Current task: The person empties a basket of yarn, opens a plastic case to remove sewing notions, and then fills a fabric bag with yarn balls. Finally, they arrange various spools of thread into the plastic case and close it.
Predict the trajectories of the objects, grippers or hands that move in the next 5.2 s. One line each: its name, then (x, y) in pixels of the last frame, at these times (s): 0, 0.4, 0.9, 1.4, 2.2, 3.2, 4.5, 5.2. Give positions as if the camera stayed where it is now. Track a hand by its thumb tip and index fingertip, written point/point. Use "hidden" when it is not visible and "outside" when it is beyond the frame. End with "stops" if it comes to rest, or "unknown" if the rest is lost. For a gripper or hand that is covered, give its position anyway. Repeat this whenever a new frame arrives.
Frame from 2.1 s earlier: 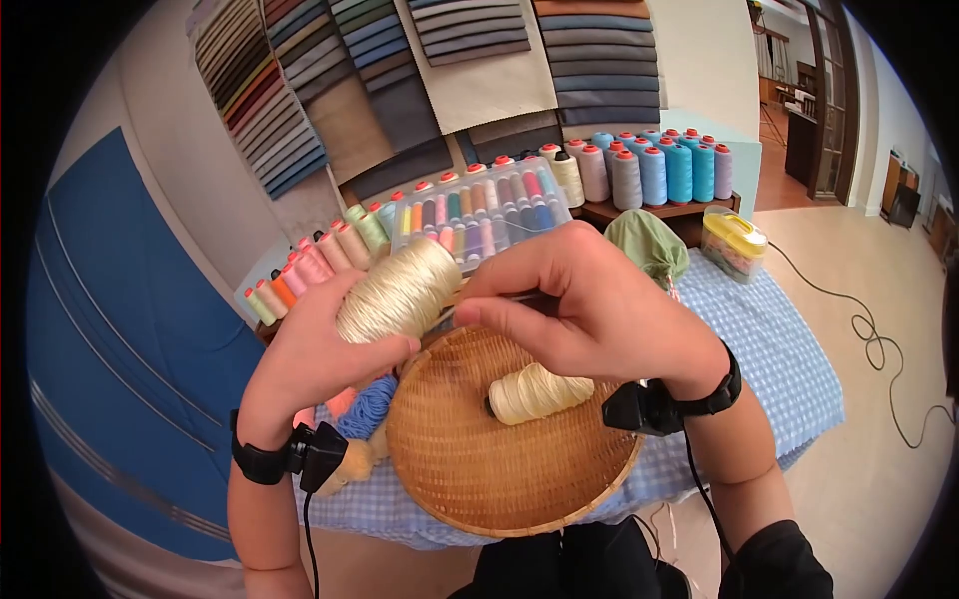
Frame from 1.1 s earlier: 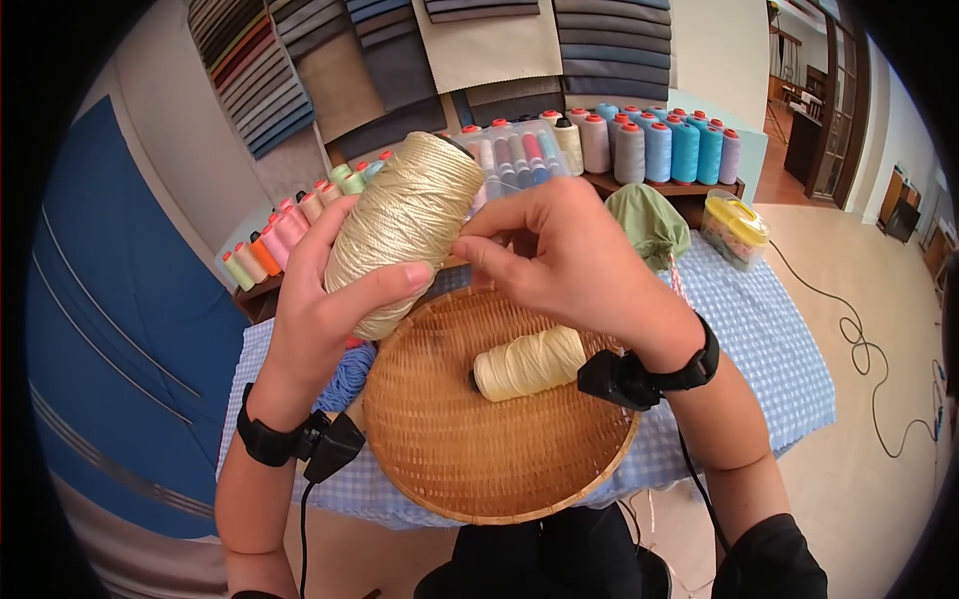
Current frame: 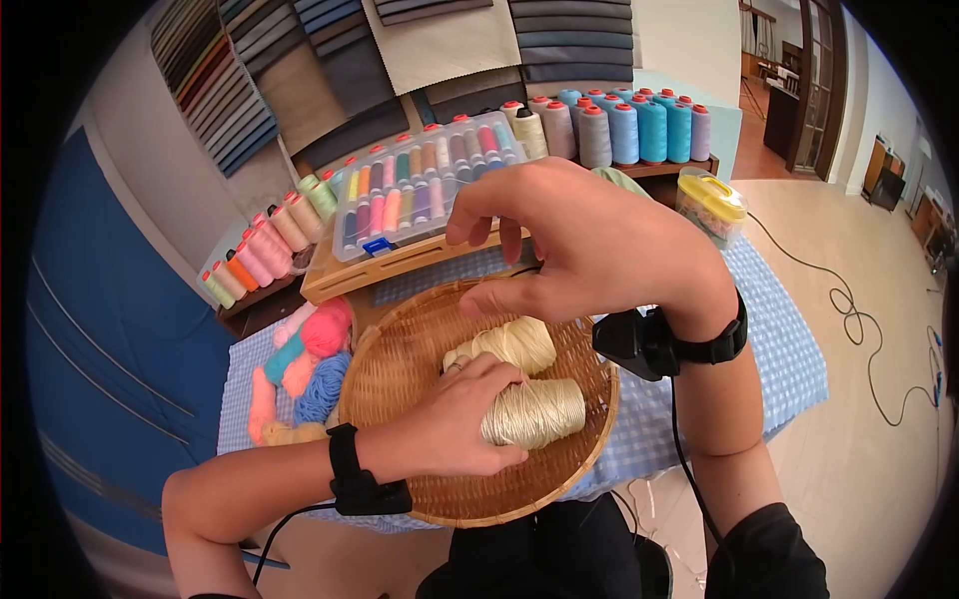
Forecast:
shiny cream thread spool: (527, 413) (514, 408) (510, 400) stops
hot pink yarn skein: (327, 328) (327, 328) (327, 328) (327, 328) (293, 321) (474, 427) (524, 452) (524, 452)
left hand: (517, 453)/(523, 383) (501, 442)/(503, 374) (497, 435)/(496, 360) (292, 384)/(284, 355) (283, 314)/(280, 332) (433, 491)/(436, 410) (297, 359)/(286, 340) (287, 372)/(282, 353)
right hand: (476, 303)/(471, 240) (483, 297)/(478, 239) (488, 313)/(483, 255) (512, 344)/(487, 282) (506, 332)/(493, 276) (494, 233)/(506, 227) (504, 296)/(505, 254) (499, 305)/(499, 268)

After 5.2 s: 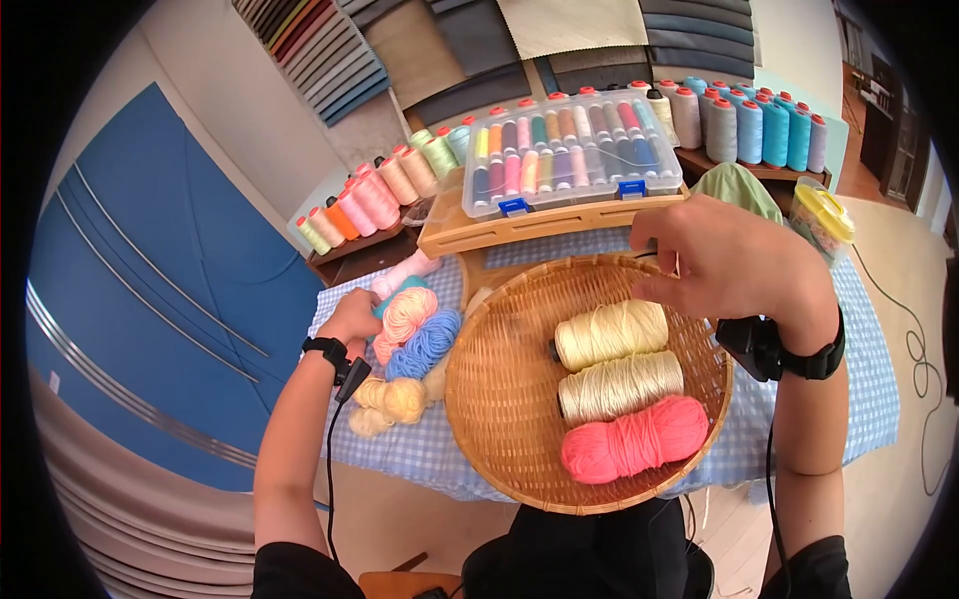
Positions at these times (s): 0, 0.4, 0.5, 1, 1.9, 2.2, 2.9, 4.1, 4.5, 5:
turquoise yarn skein: (396, 297) (346, 264) (342, 261) (613, 281) (595, 290) stops
long slim peach yarn skein: (352, 356) (352, 356) (352, 356) (352, 356) (352, 356) (352, 356) (348, 346) (706, 354) (711, 358) (709, 366)
left hand: (381, 324)/(378, 304) (328, 298)/(316, 273) (321, 297)/(308, 267) (579, 317)/(567, 276) (478, 318)/(479, 282) (368, 333)/(363, 304) (360, 348)/(348, 341) (717, 322)/(671, 282) (709, 347)/(689, 290) (594, 490)/(601, 392)
right hand: (646, 286)/(649, 248) (663, 275)/(664, 236) (668, 272)/(671, 232) (689, 269)/(687, 220) (676, 277)/(663, 236) (639, 286)/(634, 279) (630, 289)/(632, 273) (705, 225)/(705, 183) (699, 249)/(701, 199) (684, 324)/(678, 272)

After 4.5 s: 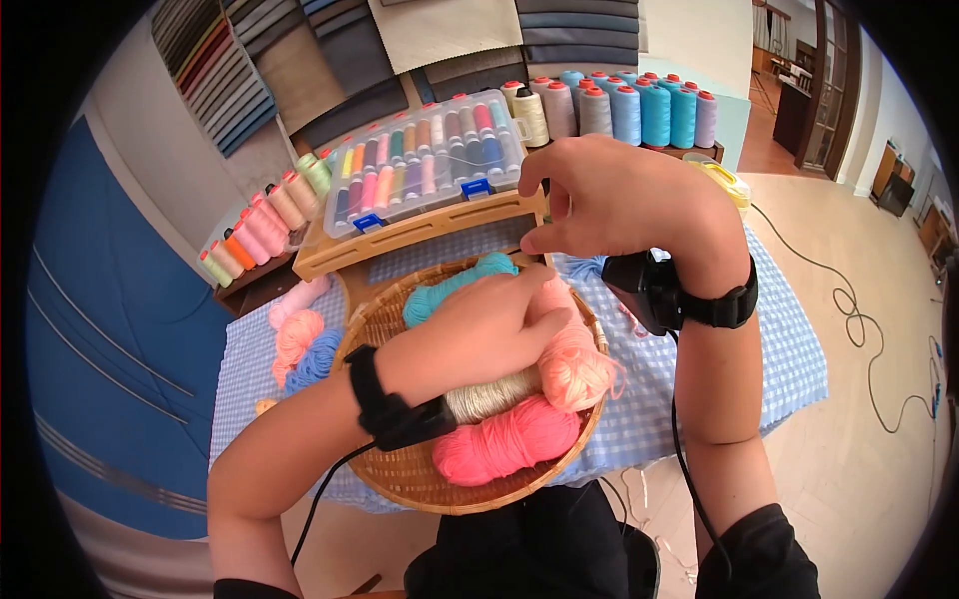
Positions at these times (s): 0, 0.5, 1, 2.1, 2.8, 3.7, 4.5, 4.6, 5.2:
long slim peach yarn skein: (568, 344) (549, 353) (551, 356) (568, 346) stops
pale pink yarn skein: (298, 299) (298, 299) (298, 299) (298, 299) (308, 290) (347, 372) (390, 387) stops
fluffy peach yarn bundle: (295, 343) (295, 343) (295, 343) (295, 343) (295, 343) (295, 343) (295, 343) (295, 343) (280, 325)
left hand: (567, 334)/(546, 280) (471, 488)/(461, 391) (430, 502)/(444, 435) (256, 373)/(255, 356) (296, 320)/(290, 294) (351, 389)/(339, 355) (297, 334)/(299, 315) (279, 341)/(273, 314) (284, 346)/(275, 314)
right hand: (534, 237)/(539, 187) (512, 314)/(506, 263) (568, 413)/(556, 335) (652, 189)/(642, 191) (661, 210)/(654, 217) (659, 214)/(653, 223) (655, 218)/(650, 226) stops

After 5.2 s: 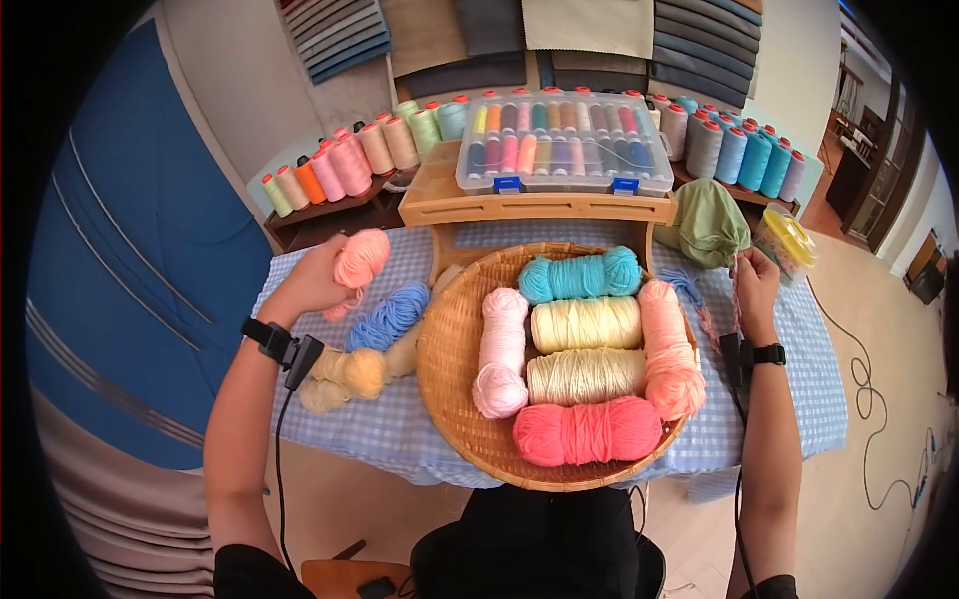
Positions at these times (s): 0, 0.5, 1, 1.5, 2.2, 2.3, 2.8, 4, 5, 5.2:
fluffy peach yarn bundle: (357, 267) (478, 264) (604, 302) (603, 299) (595, 291) stops
yellow yarn skein: (348, 370) (348, 370) (348, 370) hidden hidden hidden (354, 368) (609, 345) (539, 326) (539, 326)
blue yarn bundle: (388, 317) (388, 317) (388, 317) (388, 317) (388, 317) (388, 317) (388, 317) (388, 317) (380, 320) (358, 260)
left hand: (356, 290)/(353, 253) (468, 308)/(482, 234) (582, 324)/(599, 263) (574, 317)/(595, 259) (550, 313)/(566, 238) (498, 296)/(510, 228) (342, 389)/(351, 328) (583, 371)/(611, 319) (386, 330)/(388, 281) (369, 285)/(369, 225)
right hand: (738, 255)/(734, 266) (735, 254)/(729, 266) (731, 258)/(725, 267) (728, 261)/(723, 270) (727, 262)/(721, 270) (727, 261)/(722, 271) (726, 259)/(723, 274) (721, 269)/(716, 278) stops

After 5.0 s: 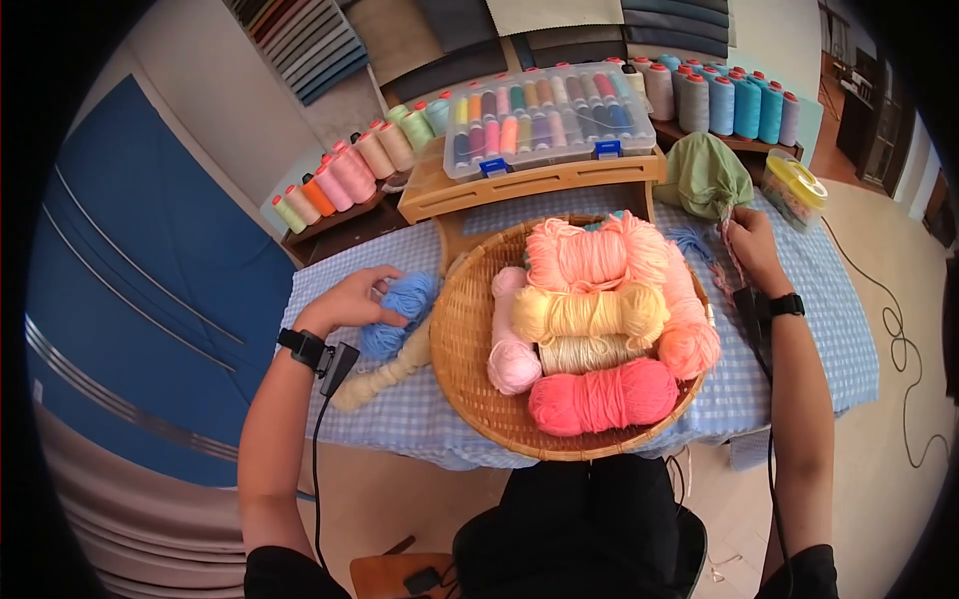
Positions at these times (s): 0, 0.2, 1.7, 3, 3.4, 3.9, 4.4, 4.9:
blue yarn bundle: (397, 314) (366, 259) (594, 353) stops
twisted cream yarn hank: (399, 365) (399, 365) (331, 282) (462, 336) (474, 332) (476, 336) (475, 332) (469, 328)
left hand: (403, 323)/(400, 277) (377, 281)/(371, 226) (306, 309)/(309, 304) (457, 326)/(479, 325) (474, 317)/(463, 306) (490, 305)/(476, 265) (496, 275)/(500, 235) (458, 421)/(485, 397)

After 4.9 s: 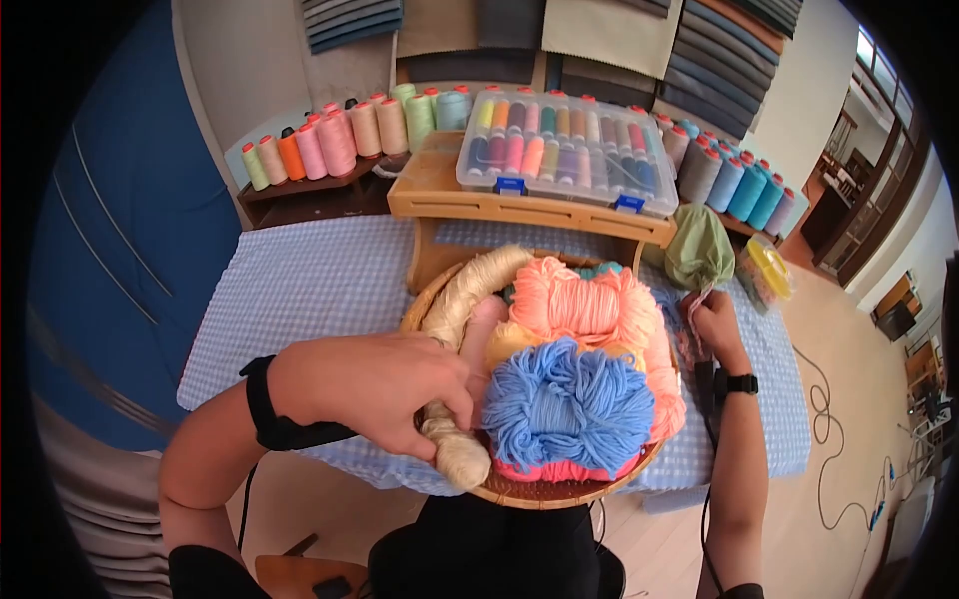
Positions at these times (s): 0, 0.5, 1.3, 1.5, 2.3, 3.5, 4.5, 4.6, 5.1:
fluffy peach yarn bundle: (581, 307) (581, 307) (581, 307) (581, 307) (583, 297) (562, 292) stops
yellow yarn skein: (524, 340) (524, 340) (524, 340) (524, 340) (524, 340) (583, 338) (570, 341) stops
blue yarn bundle: (566, 407) (566, 407) (566, 407) (566, 407) (566, 407) (566, 407) (552, 406) stops
twisted cream yarn hank: (441, 352) (441, 353) (432, 368) (433, 364) (496, 471) stops
left hand: (424, 458)/(455, 434) (451, 415)/(464, 377) (441, 306)/(447, 296) (445, 302)/(445, 296) (560, 320)/(586, 272) (530, 369)/(571, 324) (515, 434)/(563, 369) (515, 439)/(559, 372) (511, 453)/(535, 369)
right hand: (691, 304)/(685, 309) (690, 307)/(684, 310) (693, 310)/(684, 313) (693, 311)/(685, 312) (708, 294)/(703, 294) (698, 296)/(693, 299) (696, 298)/(692, 299) (696, 297)/(692, 298) (747, 267)/(744, 264)

